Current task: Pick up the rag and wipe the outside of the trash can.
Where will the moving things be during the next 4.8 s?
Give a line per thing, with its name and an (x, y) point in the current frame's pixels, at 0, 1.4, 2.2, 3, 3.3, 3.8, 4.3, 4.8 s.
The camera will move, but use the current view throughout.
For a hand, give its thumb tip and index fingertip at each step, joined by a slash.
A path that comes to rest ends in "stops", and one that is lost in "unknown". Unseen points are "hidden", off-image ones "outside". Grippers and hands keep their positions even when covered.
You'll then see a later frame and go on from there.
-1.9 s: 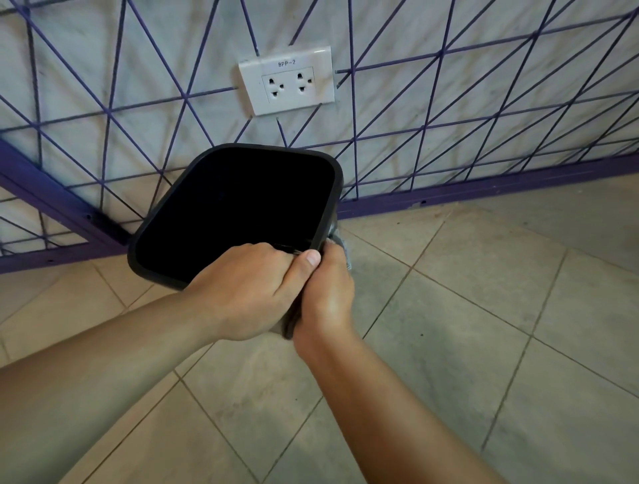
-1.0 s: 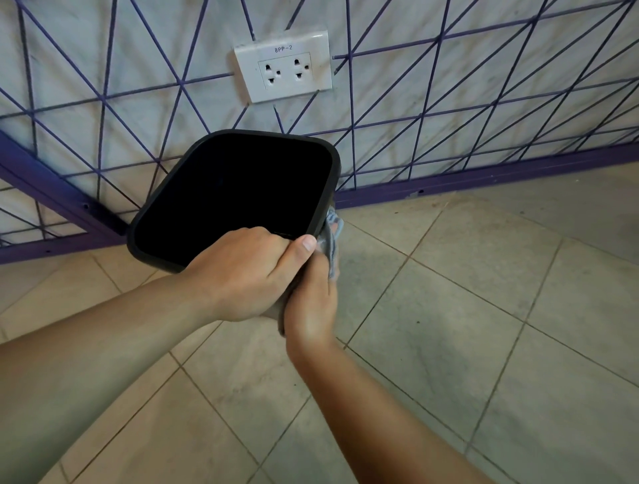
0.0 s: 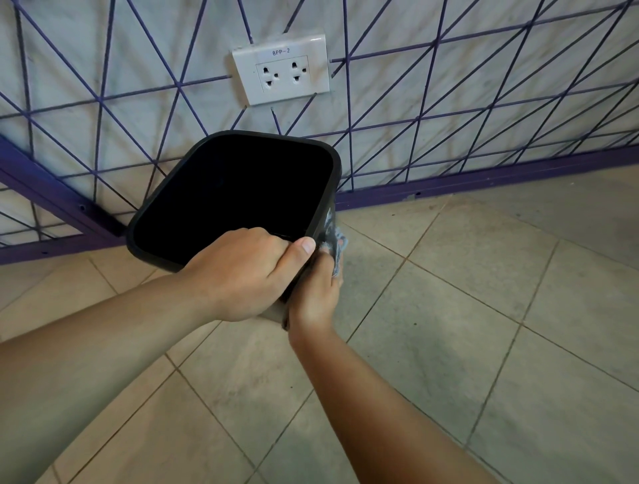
blue-grey rag: (337, 250) (336, 251) (335, 217) (342, 190) (342, 197) (335, 222) (335, 206) (334, 220)
left hand: (311, 235)/(280, 292) (312, 235)/(289, 292) (311, 233)/(279, 287) (309, 232)/(269, 277) (322, 238)/(289, 267) (318, 230)/(291, 269) (309, 241)/(288, 287) (310, 237)/(298, 277)
right hand: (321, 244)/(318, 226) (324, 243)/(319, 239) (332, 216)/(322, 208) (329, 189)/(311, 197) (338, 185)/(326, 201) (382, 206)/(322, 203) (342, 196)/(335, 180) (326, 226)/(335, 198)

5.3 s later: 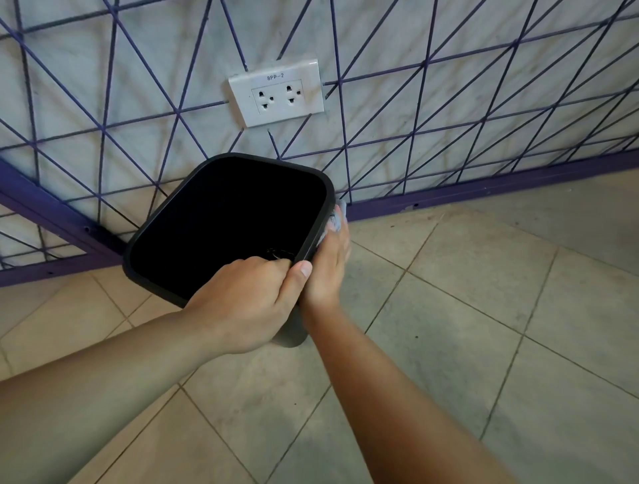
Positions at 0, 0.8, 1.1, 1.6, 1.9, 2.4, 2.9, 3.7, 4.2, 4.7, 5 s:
black plastic trash can: (237, 236) (234, 233) (235, 232) (237, 228) (237, 227) (238, 225) (238, 220) stops
blue-grey rag: (334, 220) (328, 241) (333, 233) (323, 248) (327, 243) (330, 227) (333, 215) (331, 216) (330, 221) (332, 211) (334, 215)
left hand: (310, 256)/(296, 297) (305, 252)/(301, 285) (308, 251)/(299, 287) (308, 246)/(310, 277) (307, 248)/(311, 272) (310, 245)/(309, 273) (309, 243)/(292, 280) (307, 242)/(281, 280) (308, 241)/(277, 279) (306, 250)/(277, 281) (308, 250)/(276, 279)
right hand: (334, 219)/(336, 197) (315, 241)/(330, 215) (325, 231)/(333, 212) (309, 256)/(326, 223) (312, 249)/(329, 220) (320, 233)/(336, 207) (332, 210)/(340, 197) (331, 208)/(334, 194) (329, 224)/(334, 200) (329, 207)/(327, 187) (337, 208)/(326, 209)

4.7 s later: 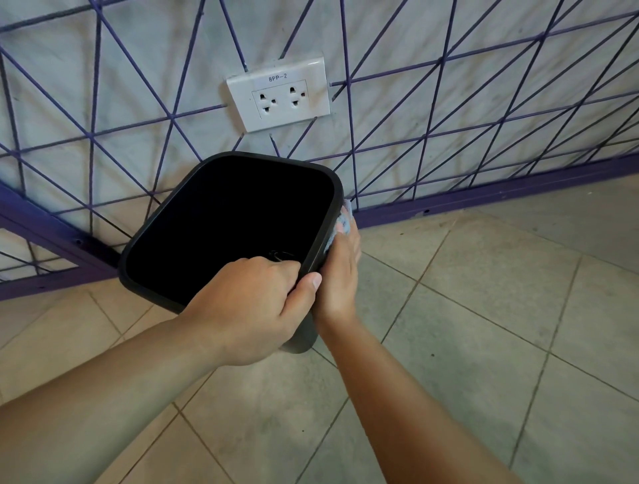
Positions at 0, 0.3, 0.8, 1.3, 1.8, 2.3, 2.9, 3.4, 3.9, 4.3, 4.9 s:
blue-grey rag: (341, 223) (342, 225) (342, 250) (341, 266) (340, 250) (341, 251) (338, 259) (339, 258) (337, 243) (339, 256) (338, 256)
left hand: (317, 270)/(284, 305) (318, 270)/(284, 303) (316, 269)/(281, 304) (317, 269)/(279, 301) (316, 266)/(280, 297) (313, 270)/(277, 301) (314, 272)/(274, 297) (314, 272)/(275, 298) (313, 270)/(273, 298) (310, 261)/(277, 297) (304, 256)/(280, 298)
right hand: (340, 219)/(335, 196) (346, 218)/(333, 217) (332, 240)/(331, 242) (335, 264)/(332, 263) (337, 245)/(337, 242) (334, 249)/(327, 254) (331, 249)/(329, 257) (335, 252)/(328, 255) (334, 240)/(328, 235) (331, 251)/(330, 251) (331, 249)/(323, 252)

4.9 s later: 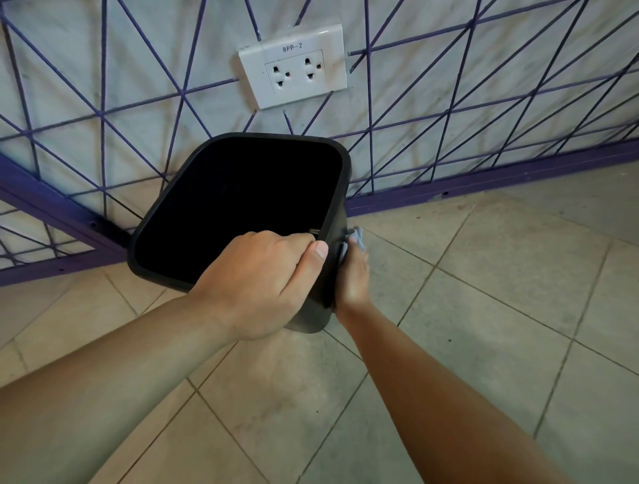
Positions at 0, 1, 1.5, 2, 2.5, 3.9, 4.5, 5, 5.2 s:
black plastic trash can: (247, 215) (242, 218) (237, 222) (243, 275) (207, 298) (216, 300) (216, 294) stops
blue-grey rag: (352, 240) (348, 223) (358, 285) (397, 346) (380, 372) (330, 328) (330, 329) (334, 317) (336, 322)
left hand: (322, 239)/(298, 282) (323, 245)/(293, 282) (338, 248)/(289, 280) (234, 349)/(268, 326) (307, 354)/(278, 336) (319, 342)/(255, 392) (316, 338)/(258, 380) (316, 336)/(257, 379) (315, 333)/(257, 375)
right hand: (346, 234)/(337, 237) (346, 218)/(330, 225) (363, 282)/(349, 285) (407, 312)/(389, 312) (382, 333)/(360, 337) (312, 318)/(302, 319) (314, 326)/(308, 314) (322, 312)/(308, 315) (329, 307)/(313, 315)

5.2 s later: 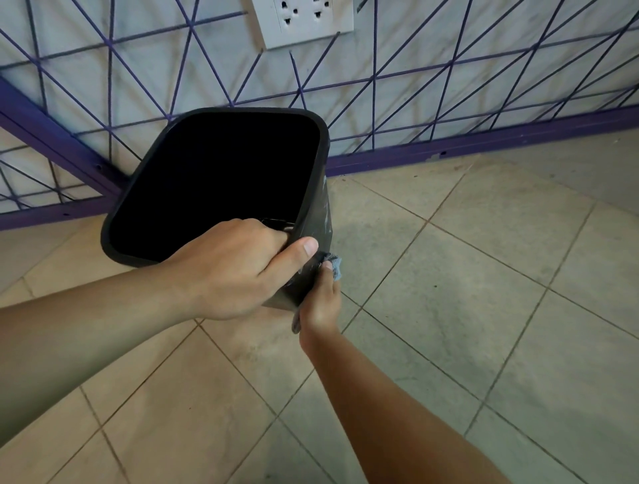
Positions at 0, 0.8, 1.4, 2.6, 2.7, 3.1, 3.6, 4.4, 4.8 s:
black plastic trash can: (224, 197) (227, 190) (228, 188) (227, 184) (227, 185) (228, 183) (229, 180) (231, 177) (220, 176)
blue-grey rag: (332, 267) (327, 265) (329, 264) (326, 262) (327, 268) (321, 268) (329, 260) (330, 264) (321, 204)
left hand: (313, 239)/(260, 279) (309, 223)/(260, 269) (306, 211)/(259, 267) (303, 207)/(255, 259) (304, 209)/(258, 260) (303, 209)/(255, 258) (303, 210)/(255, 255) (311, 208)/(272, 248) (307, 192)/(312, 246)
right hand: (326, 250)/(310, 264) (322, 248)/(304, 269) (325, 247)/(305, 271) (323, 253)/(305, 268) (319, 249)/(298, 271) (317, 244)/(296, 269) (318, 259)/(299, 280) (321, 258)/(305, 268) (313, 200)/(307, 169)

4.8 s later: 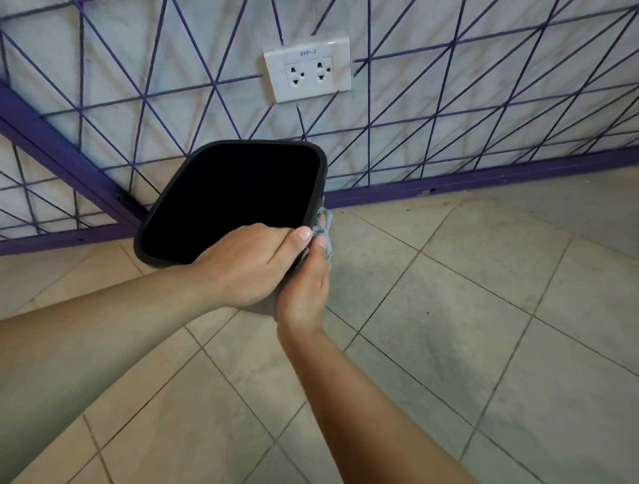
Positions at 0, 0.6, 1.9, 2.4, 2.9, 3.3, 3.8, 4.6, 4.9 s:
black plastic trash can: (237, 209) (239, 204) (241, 195) (240, 196) (237, 194) (240, 192) stops
left hand: (310, 223)/(313, 270) (307, 222)/(293, 268) (311, 214)/(296, 265) (310, 213)/(302, 259) (308, 209)/(295, 257) (309, 207)/(303, 255) (306, 208)/(287, 252) (299, 203)/(284, 246) (300, 202)/(285, 244)
right hand: (315, 230)/(310, 203) (304, 245)/(305, 222) (315, 240)/(321, 213) (307, 242)/(312, 213) (315, 227)/(318, 197) (310, 228)/(306, 202) (316, 225)/(319, 204) (311, 227)/(317, 208) (312, 233)/(314, 206)

